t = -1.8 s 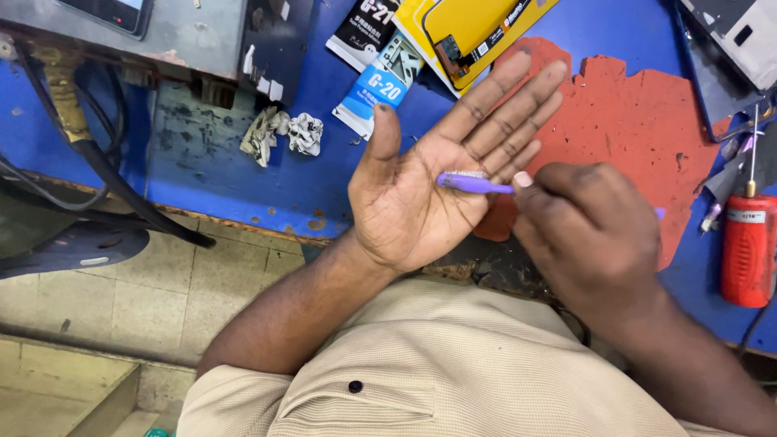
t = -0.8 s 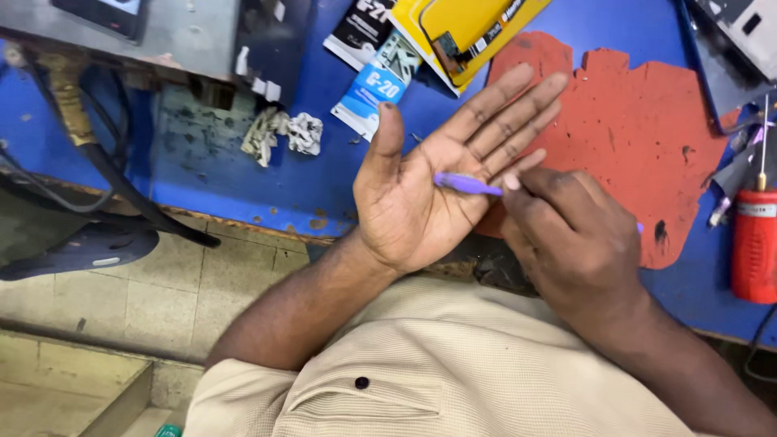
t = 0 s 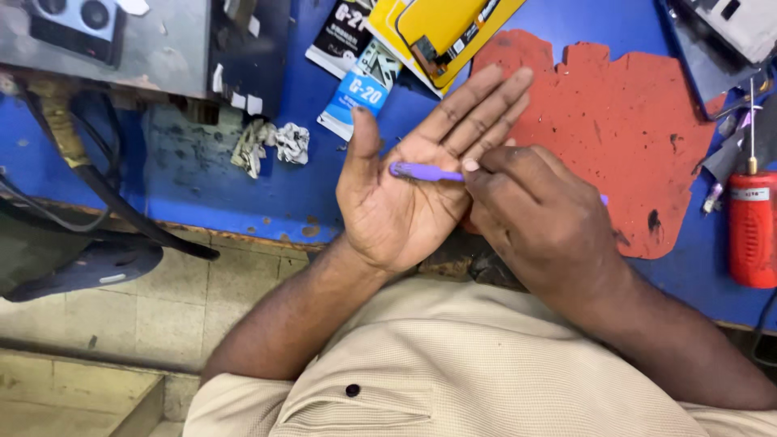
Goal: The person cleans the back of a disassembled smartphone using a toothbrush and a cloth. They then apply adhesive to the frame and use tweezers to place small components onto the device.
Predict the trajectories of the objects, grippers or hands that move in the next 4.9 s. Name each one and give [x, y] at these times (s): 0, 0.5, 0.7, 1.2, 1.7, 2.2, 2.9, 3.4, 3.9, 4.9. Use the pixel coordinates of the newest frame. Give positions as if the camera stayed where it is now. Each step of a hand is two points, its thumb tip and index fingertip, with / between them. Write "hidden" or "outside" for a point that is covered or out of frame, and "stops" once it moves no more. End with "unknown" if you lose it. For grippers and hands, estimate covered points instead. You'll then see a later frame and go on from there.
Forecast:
purple toothbrush: [456, 177] [499, 187] [476, 182] [458, 172] [665, 147] [646, 184] [643, 202] stops
tiny black phone part: hidden hidden hidden hidden [446, 169] [567, 194] [511, 208] [424, 192] hidden hidden
left hand: [348, 89]/[501, 69] [347, 97]/[494, 71] [349, 106]/[492, 69] [359, 100]/[496, 73] [382, 103]/[512, 66] [522, 113]/[645, 114] [445, 132]/[613, 120] [330, 146]/[467, 68] [324, 140]/[451, 75] [213, 199]/[209, 159]
right hand: [478, 197]/[479, 174] [511, 196]/[522, 188] [494, 208]/[491, 187] [473, 194]/[473, 168] [664, 163]/[684, 151] [667, 197]/[681, 199] [729, 200]/[735, 196] [468, 210]/[470, 193] [476, 168]/[491, 159] [659, 105]/[647, 88]

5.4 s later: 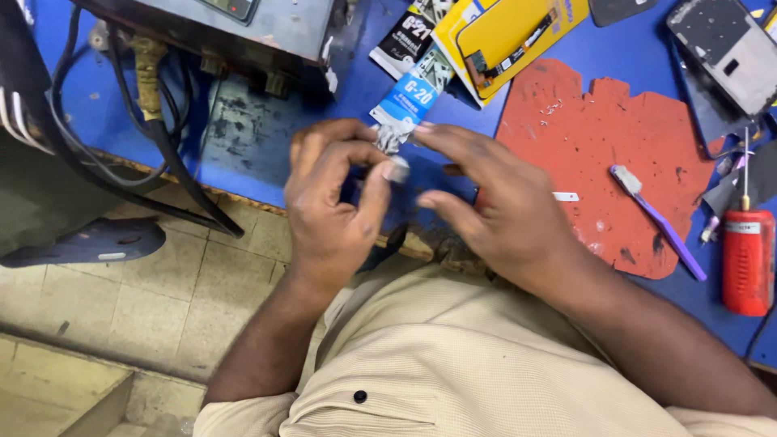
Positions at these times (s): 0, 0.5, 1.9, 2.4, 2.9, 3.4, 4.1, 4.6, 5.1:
crumpled dirty tissue: [395, 168] [412, 178] [450, 197] [438, 176] [365, 113] stops
black and silver phone frame: [725, 56] [725, 56] [725, 56] [725, 56] [725, 56] [725, 56] outside [625, 200] [545, 199]
left hand: [383, 170]/[376, 163] [323, 145]/[438, 73] [399, 145]/[473, 67] [434, 164]/[439, 161] [418, 139]/[454, 123] [477, 156]/[499, 148] [545, 193]/[563, 179] [634, 242]/[620, 103] [534, 211]/[548, 120]
right hand: [432, 205]/[434, 144] [416, 207]/[414, 179] [455, 193]/[472, 195] [539, 218]/[535, 200] [663, 225]/[675, 199] [720, 213]/[752, 187] [773, 89]/outside [592, 268]/[671, 188] [571, 266]/[633, 201]

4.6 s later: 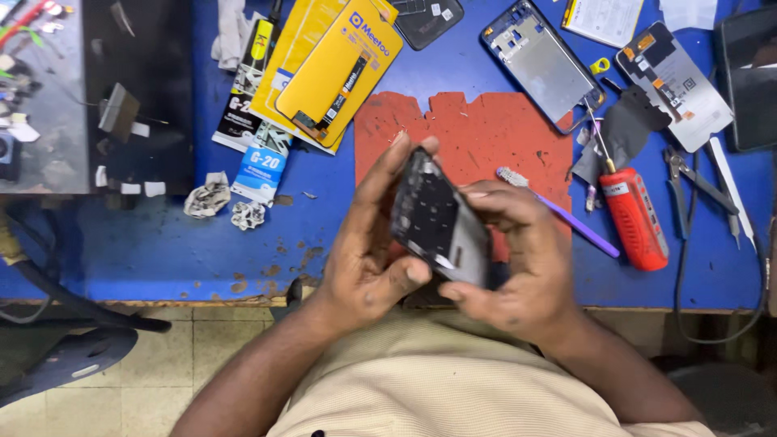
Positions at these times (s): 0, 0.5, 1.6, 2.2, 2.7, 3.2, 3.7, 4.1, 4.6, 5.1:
black and silver phone frame: [441, 222] [356, 250] [287, 299] [276, 319] [171, 334] [244, 366] [374, 368] [409, 322] [419, 317] [417, 316]
white cloth: hidden hidden hidden hidden [378, 378] [378, 378] outside [440, 291] [453, 277] [448, 273]
wooden drawer: hidden hidden hidden [459, 294] [472, 292] [442, 347] stops
left hand: [425, 273]/[393, 144] [324, 275]/[338, 178] [240, 305]/[272, 216] [200, 357]/[239, 256] [86, 420]/[113, 298] [178, 436]/[211, 320] [326, 351]/[373, 307] [389, 293]/[419, 266] [396, 288]/[423, 258] [393, 286]/[420, 258]
right hand: [444, 288]/[484, 196] [435, 288]/[462, 214] [494, 300]/[487, 271] [481, 323]/[476, 264] [484, 325]/[478, 304] [448, 345]/[418, 317] [501, 398]/[518, 388] [449, 288]/[455, 285] [454, 272]/[458, 270] [453, 274]/[457, 270]

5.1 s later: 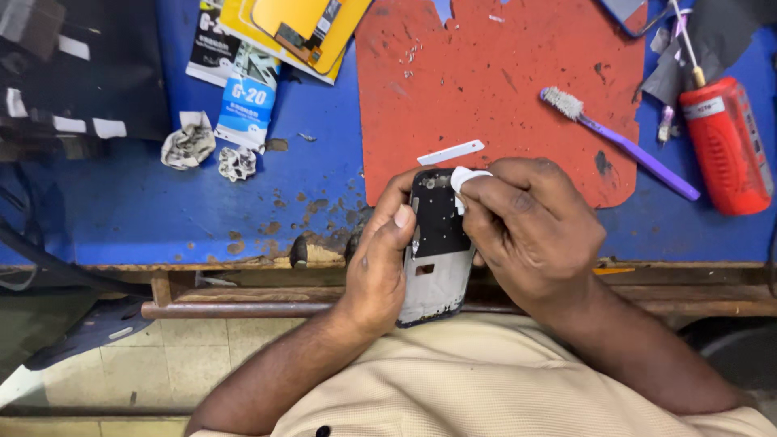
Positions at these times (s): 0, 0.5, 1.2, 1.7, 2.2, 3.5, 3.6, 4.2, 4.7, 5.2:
white cloth: [466, 182] [463, 179] [458, 179] [457, 182] [458, 182] [558, 187] [560, 190] [478, 180] [453, 175] [453, 178]
left hand: [402, 209]/[438, 182] [396, 200]/[438, 175] [395, 199]/[446, 184] [398, 202]/[449, 186] [401, 204]/[448, 183] [382, 203]/[435, 187] [381, 202]/[434, 186] [386, 198]/[441, 179] [393, 206]/[435, 179] [392, 208]/[434, 180]
right hand: [477, 193]/[480, 183] [469, 185]/[469, 173] [470, 191]/[472, 179] [468, 194]/[466, 182] [469, 190]/[468, 181] [593, 176]/[585, 170] [598, 192]/[587, 177] [491, 187]/[495, 172] [463, 189]/[460, 177] [465, 191]/[459, 180]

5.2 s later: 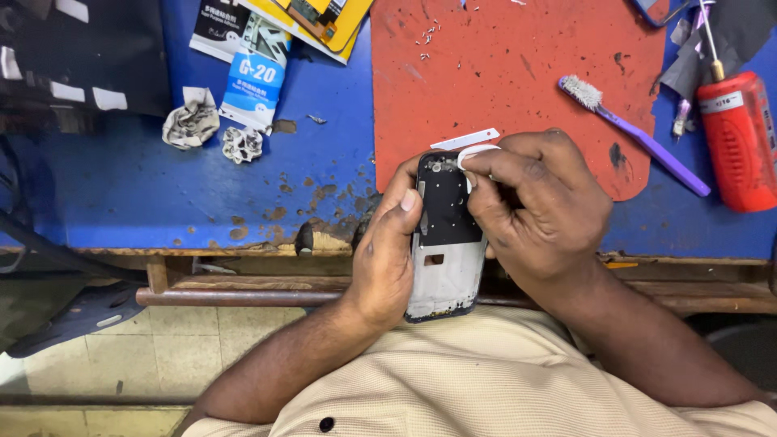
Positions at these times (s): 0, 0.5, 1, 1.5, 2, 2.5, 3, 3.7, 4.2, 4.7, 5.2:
white cloth: [474, 157] [473, 158] [581, 168] [566, 161] [583, 154] [589, 201] [487, 178] stops
right hand: [483, 172]/[478, 159] [485, 169]/[480, 152] [623, 151]/[612, 137] [588, 162]/[600, 124] [689, 141]/[598, 154] [552, 190]/[572, 186] [489, 185]/[494, 164] [483, 177]/[490, 161] stops

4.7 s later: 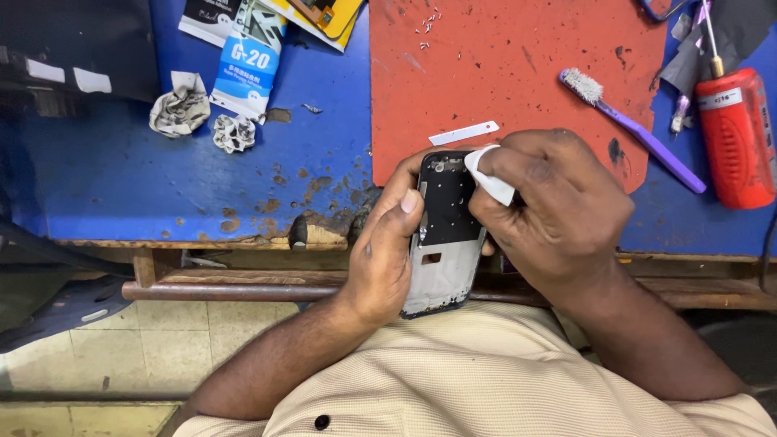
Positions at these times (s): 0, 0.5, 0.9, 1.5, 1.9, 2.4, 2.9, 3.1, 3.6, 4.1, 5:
black and silver phone frame: [444, 234] [443, 237] [442, 232] [442, 233] [442, 232] [440, 230] [427, 221] [371, 263] [344, 325] [347, 321] [314, 179]
white cloth: [487, 174] [485, 177] [484, 173] [487, 173] [486, 174] [614, 190] hidden hidden hidden hidden hidden
wooden drawer: [478, 282] [478, 282] [478, 282] [478, 282] [478, 282] [478, 282] [471, 273] [475, 262] hidden hidden hidden
left hand: [409, 186]/[462, 160] [408, 187]/[461, 160] [409, 186]/[458, 159] [408, 186]/[458, 160] [409, 186]/[458, 161] [383, 175]/[443, 151] [363, 163]/[426, 141] [307, 219]/[376, 190] [308, 299]/[372, 314] [299, 294]/[368, 312] [227, 184]/[291, 81]
right hand: [480, 173]/[492, 153] [480, 172]/[489, 156] [478, 172]/[486, 156] [475, 179]/[490, 157] [475, 176]/[487, 156] [586, 183]/[607, 181] [515, 285]/[495, 269] [557, 266]/[549, 263] [596, 229]/[588, 226] [571, 235]/[575, 224] [640, 184]/[656, 174]

